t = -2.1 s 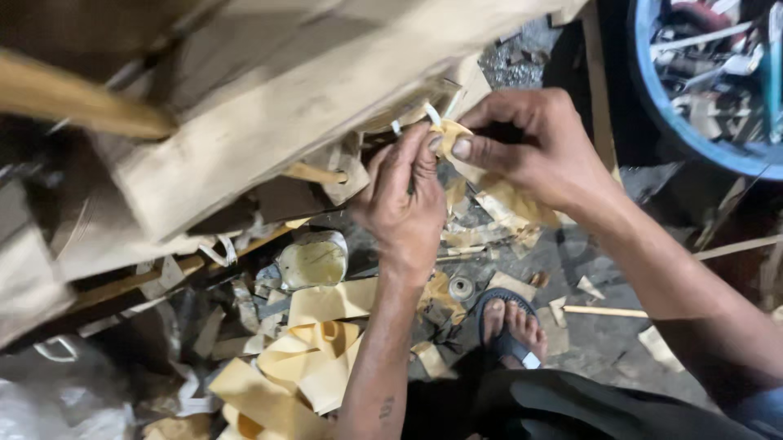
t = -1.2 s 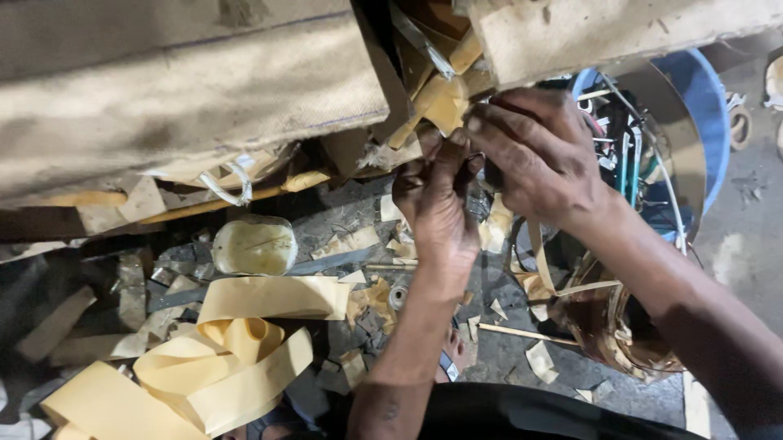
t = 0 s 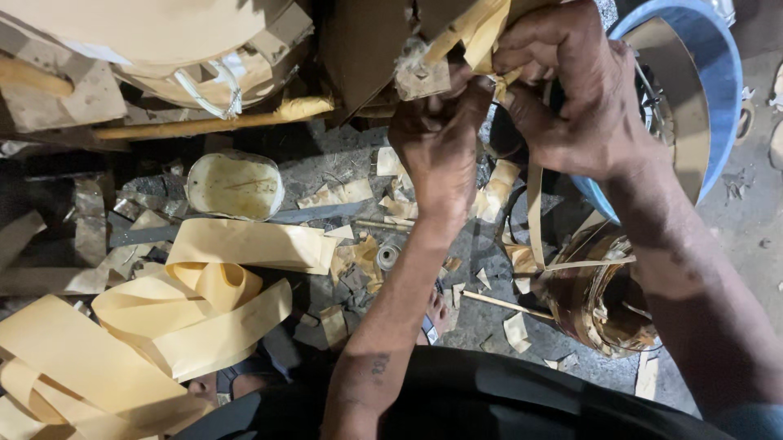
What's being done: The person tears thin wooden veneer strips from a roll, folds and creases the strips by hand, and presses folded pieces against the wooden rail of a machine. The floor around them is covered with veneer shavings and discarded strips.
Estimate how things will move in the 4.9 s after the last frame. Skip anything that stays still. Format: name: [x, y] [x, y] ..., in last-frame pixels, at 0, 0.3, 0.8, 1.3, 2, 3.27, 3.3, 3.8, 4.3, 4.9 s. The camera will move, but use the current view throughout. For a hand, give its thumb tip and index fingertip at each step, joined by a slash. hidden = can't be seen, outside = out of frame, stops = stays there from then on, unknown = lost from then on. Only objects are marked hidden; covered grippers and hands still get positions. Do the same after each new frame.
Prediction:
short crumpled yellow strip: [489, 49] [484, 54] [509, 57] [503, 64] [502, 77] [459, 145] [461, 145] [477, 39] [453, 48] [502, 51]
left hand: [481, 88]/[473, 78] [496, 88]/[485, 76] [487, 113]/[478, 110] [482, 95]/[478, 93] [470, 97]/[472, 78] [451, 133]/[455, 125] [453, 139]/[453, 126] [459, 100]/[445, 75] [452, 82]/[448, 73] [455, 81]/[444, 65]
right hand: [520, 83]/[537, 42] [527, 75]/[538, 32] [522, 77]/[538, 49] [542, 77]/[555, 46] [551, 80]/[553, 57] [514, 91]/[493, 76] [516, 88]/[493, 74] [502, 68]/[540, 46] [515, 83]/[509, 71] [506, 110]/[496, 51]

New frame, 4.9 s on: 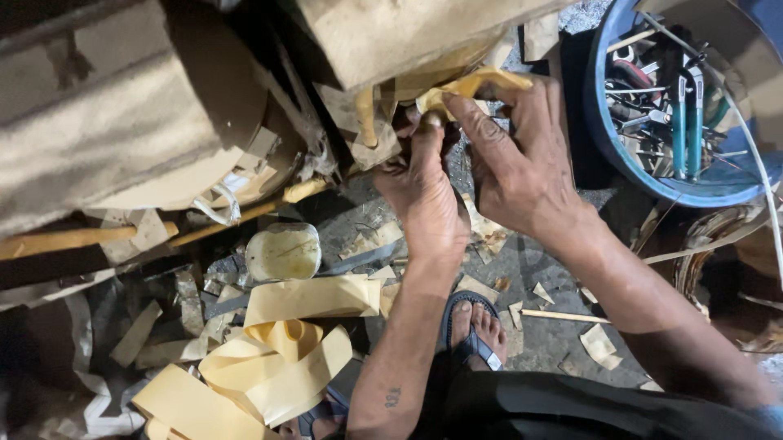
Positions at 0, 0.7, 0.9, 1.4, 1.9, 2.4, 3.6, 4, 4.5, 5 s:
short crumpled yellow strip: [465, 87] [457, 82] [454, 88] [438, 123] [439, 139] [428, 150] [439, 105] [454, 83] [440, 102] [449, 109]
left hand: [433, 123]/[419, 112] [445, 142]/[434, 121] [442, 148]/[432, 127] [439, 157]/[419, 131] [444, 165]/[417, 182] [399, 165]/[406, 189] [423, 133]/[424, 124] [425, 125]/[420, 122] [417, 159]/[403, 131] [439, 144]/[440, 137]
right hand: [488, 134]/[450, 95] [478, 139]/[467, 109] [477, 126]/[461, 99] [486, 157]/[450, 107] [505, 114]/[484, 83] [461, 128]/[456, 120] [483, 145]/[518, 108] [478, 154]/[460, 108] [466, 162]/[460, 111] [503, 151]/[477, 115]

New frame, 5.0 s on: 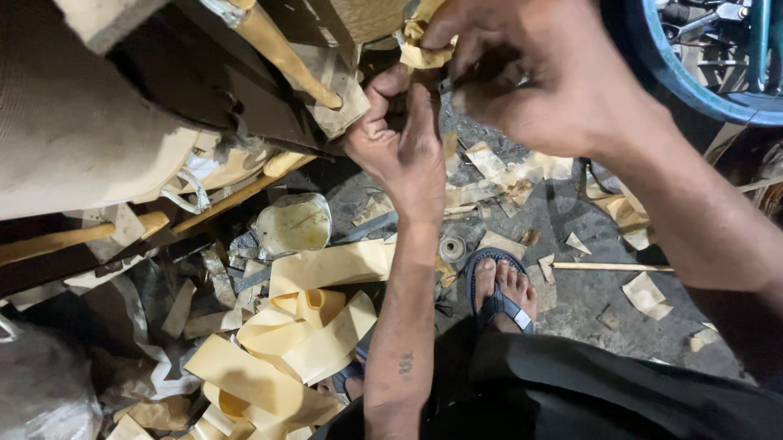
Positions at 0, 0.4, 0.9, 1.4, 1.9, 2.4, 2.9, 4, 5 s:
short crumpled yellow strip: [423, 46] [422, 58] [431, 61] [440, 75] [446, 96] [460, 51] [453, 30] [452, 12] [423, 61]
left hand: [422, 91]/[420, 83] [429, 87]/[427, 109] [452, 86]/[435, 88] [460, 107]/[435, 84] [423, 91]/[423, 93] [428, 105]/[417, 88] [443, 79]/[425, 56] [435, 66]/[421, 69] [399, 106]/[395, 90]
right hand: [491, 90]/[452, 49] [507, 81]/[453, 21] [466, 55]/[440, 42] [488, 54]/[470, 44] [487, 43]/[460, 40] [454, 44]/[455, 31] [507, 27]/outside [478, 33]/outside [457, 108]/[434, 47]

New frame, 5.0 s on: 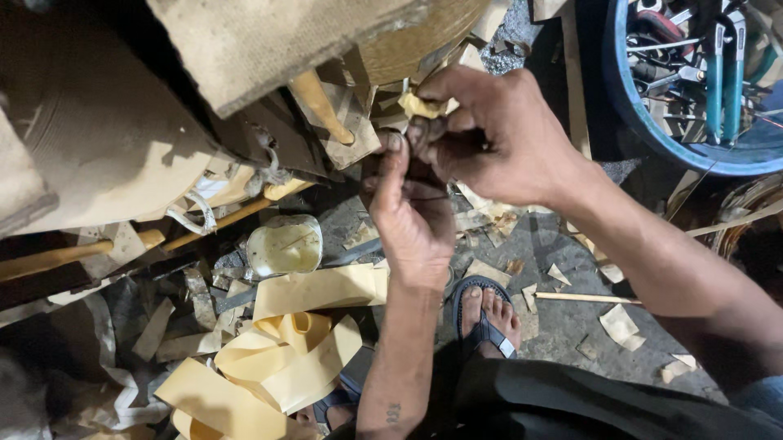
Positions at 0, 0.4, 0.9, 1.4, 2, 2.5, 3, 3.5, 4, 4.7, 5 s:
short crumpled yellow strip: [421, 105] [422, 108] [420, 107] [421, 106] [418, 104] [416, 103] [408, 114] [396, 119] [426, 112] [445, 95] [446, 95]
left hand: [397, 145]/[394, 130] [424, 137]/[422, 125] [417, 137]/[413, 154] [415, 140]/[416, 132] [455, 122]/[443, 106] [409, 140]/[398, 172] [393, 156]/[378, 151] [392, 155]/[369, 181] [423, 160]/[399, 139] [415, 114]/[416, 83] [413, 115]/[430, 73]
right hand: [450, 148]/[431, 93] [470, 129]/[431, 95] [485, 79]/[439, 78] [464, 97]/[457, 87] [315, 282]/[278, 249] [361, 256]/[343, 227] [455, 157]/[414, 139] [422, 124]/[422, 106] [446, 104]/[448, 94] [459, 94]/[491, 61] [443, 118]/[456, 77]

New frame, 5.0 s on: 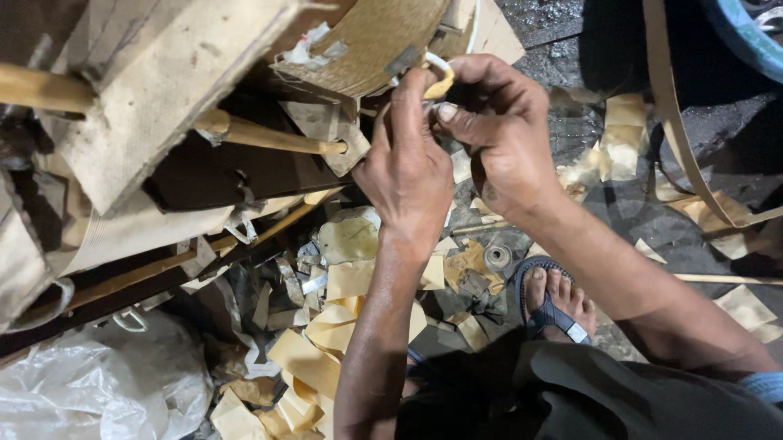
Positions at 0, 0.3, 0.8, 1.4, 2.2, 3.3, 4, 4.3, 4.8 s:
short crumpled yellow strip: [439, 86] [435, 89] [437, 89] [433, 93] [433, 89] [425, 85] [429, 92] stops
left hand: [414, 111]/[415, 68] [415, 107]/[414, 73] [407, 126]/[417, 79] [421, 95]/[414, 76] [402, 106]/[423, 118] [395, 110]/[440, 110] [400, 96]/[423, 106] [398, 89]/[418, 105] [402, 168]/[417, 162]
right hand: [438, 111]/[446, 65] [436, 110]/[441, 78] [433, 108]/[435, 110] [524, 157]/[525, 130] [512, 183]/[507, 166] [504, 207]/[494, 188] [502, 214]/[494, 200] [495, 223]/[487, 204] [500, 224]/[492, 207]

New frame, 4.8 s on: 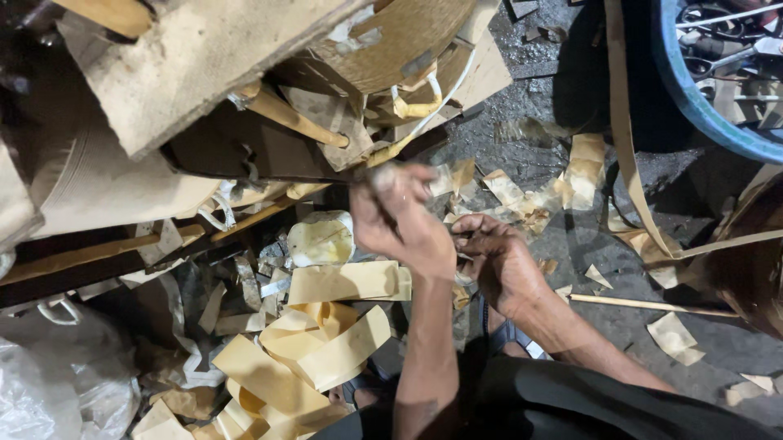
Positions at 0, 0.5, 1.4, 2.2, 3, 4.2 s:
long loosely coiled yellow strip: [312, 342] [312, 342] [312, 342] [312, 342] [282, 355] [236, 366]
flat yellow strip piece: hidden hidden hidden hidden [410, 278] [456, 261]
left hand: [391, 175]/[405, 172] [467, 148]/[454, 105] [340, 314]/[348, 283] [322, 331]/[316, 313] [358, 336]/[345, 338] [283, 356]/[266, 334]
right hand: [468, 242]/[462, 225] [472, 227]/[463, 212] [405, 301]/[376, 271] [399, 289]/[375, 277] [457, 241]/[444, 217] [478, 238]/[466, 219]

